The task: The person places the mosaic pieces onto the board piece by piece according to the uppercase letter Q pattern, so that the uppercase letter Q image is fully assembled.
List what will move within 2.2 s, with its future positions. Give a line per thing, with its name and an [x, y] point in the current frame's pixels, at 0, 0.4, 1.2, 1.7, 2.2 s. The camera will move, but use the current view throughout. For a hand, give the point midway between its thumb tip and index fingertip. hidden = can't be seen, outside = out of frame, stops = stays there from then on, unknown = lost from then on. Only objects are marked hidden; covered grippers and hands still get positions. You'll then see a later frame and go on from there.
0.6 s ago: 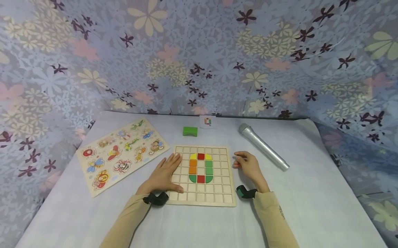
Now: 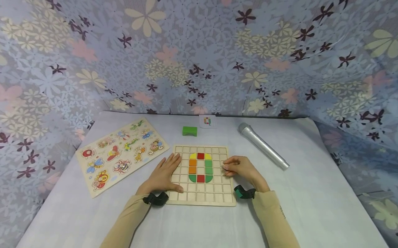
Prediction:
right hand: [229, 165] [216, 185] [211, 183] [209, 185] [220, 168]

